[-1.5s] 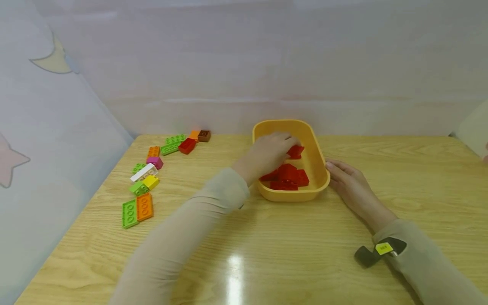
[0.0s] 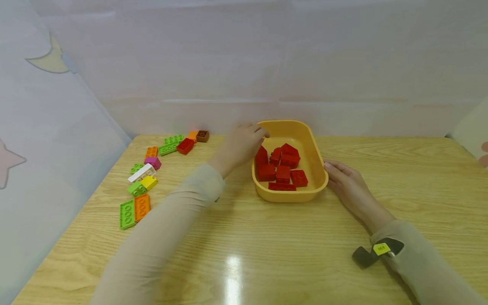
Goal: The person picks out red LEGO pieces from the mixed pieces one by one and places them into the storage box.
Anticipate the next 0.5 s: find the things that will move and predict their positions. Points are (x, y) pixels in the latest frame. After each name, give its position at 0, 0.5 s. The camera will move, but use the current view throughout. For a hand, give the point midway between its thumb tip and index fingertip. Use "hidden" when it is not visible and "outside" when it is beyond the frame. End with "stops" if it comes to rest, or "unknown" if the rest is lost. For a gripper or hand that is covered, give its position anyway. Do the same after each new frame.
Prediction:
left hand: (271, 139) (250, 135)

